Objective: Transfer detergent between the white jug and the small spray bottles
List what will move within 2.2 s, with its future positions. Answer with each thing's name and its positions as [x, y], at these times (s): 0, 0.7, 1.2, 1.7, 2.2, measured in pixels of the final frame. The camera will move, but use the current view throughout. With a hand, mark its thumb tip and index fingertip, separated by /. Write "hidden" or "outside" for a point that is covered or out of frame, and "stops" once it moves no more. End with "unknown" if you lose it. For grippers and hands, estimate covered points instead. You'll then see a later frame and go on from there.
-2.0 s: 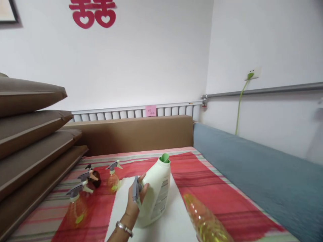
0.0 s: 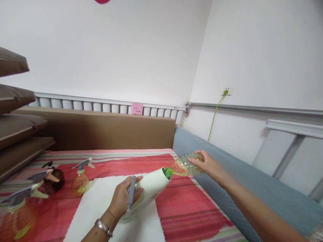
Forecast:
white detergent jug: [148, 191] [143, 190] [137, 191] [126, 193] [119, 196]
yellow ribbed spray bottle body: [188, 165] [170, 158] [162, 155] [156, 152] [151, 155]
gray trigger spray head with tube: [132, 192] [124, 194] [119, 198] [108, 201] [100, 204]
left hand: [141, 188]/[142, 177] [134, 188]/[134, 177] [129, 191]/[131, 179] [118, 195]/[120, 182] [109, 199]/[111, 185]
right hand: [189, 157]/[193, 154] [168, 163]/[166, 146] [158, 159]/[157, 142] [153, 154]/[156, 138] [152, 148]/[159, 139]

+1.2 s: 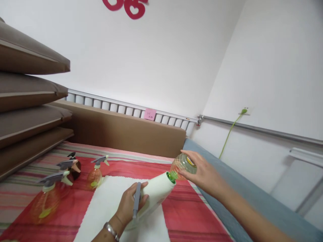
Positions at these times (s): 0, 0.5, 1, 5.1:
white detergent jug: [153, 196] [143, 196] [137, 197] [132, 195]
yellow ribbed spray bottle body: [184, 166] [180, 162] [174, 164] [162, 220]
gray trigger spray head with tube: [137, 199] [126, 199] [119, 201] [94, 202]
left hand: [147, 195]/[147, 183] [136, 196]/[137, 183] [127, 198]/[128, 185] [96, 206]/[94, 201]
right hand: [181, 169]/[180, 152] [176, 164]/[179, 148] [176, 158]/[179, 150] [153, 218]/[167, 212]

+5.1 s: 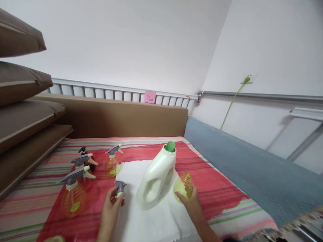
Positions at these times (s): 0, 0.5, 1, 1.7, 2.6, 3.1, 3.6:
yellow ribbed spray bottle body: [183, 189] hidden hidden [133, 166] [130, 168] stops
gray trigger spray head with tube: [120, 188] [126, 192] [131, 195] [130, 195] [126, 194] stops

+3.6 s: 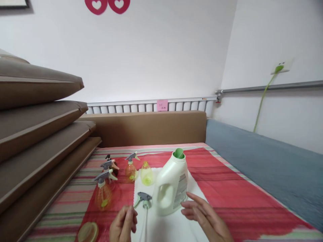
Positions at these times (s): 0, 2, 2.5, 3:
white detergent jug: [172, 184] [190, 190] [218, 202] [225, 213]
yellow ribbed spray bottle body: [147, 175] [147, 175] [153, 177] [161, 179]
left hand: [132, 208]/[136, 219] [147, 191]/[139, 183] unknown
right hand: [196, 204]/[186, 194] [187, 176]/[190, 189] [224, 208]/[246, 235] [232, 224]/outside

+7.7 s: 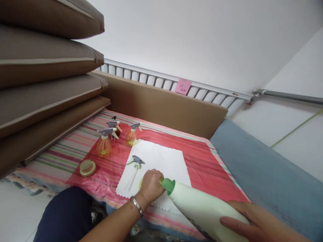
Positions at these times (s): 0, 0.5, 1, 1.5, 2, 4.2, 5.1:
white detergent jug: [204, 211] [205, 211] [206, 211] [206, 212] [206, 211] [258, 200] [202, 210]
left hand: [163, 182]/[163, 183] [163, 182]/[163, 183] [163, 183]/[164, 184] [163, 184]/[164, 184] [164, 183]/[164, 184] [159, 175]/[157, 178] [160, 179]/[161, 181]
right hand: [220, 217]/[220, 222] [220, 215]/[222, 223] [220, 215]/[224, 224] [221, 217]/[226, 225] [221, 214]/[227, 224] [322, 237]/outside [215, 211]/[219, 221]

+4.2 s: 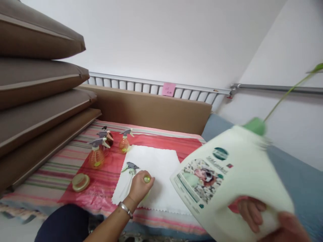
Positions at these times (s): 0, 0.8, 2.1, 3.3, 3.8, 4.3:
white detergent jug: [231, 183] [190, 202] [191, 197] [189, 193] stops
left hand: [152, 177]/[151, 180] [154, 181]/[155, 182] stops
right hand: [275, 203]/[259, 218] [199, 200]/[206, 210] [200, 194]/[205, 204] [197, 190]/[199, 196] [196, 190]/[201, 195] [196, 192]/[202, 196]

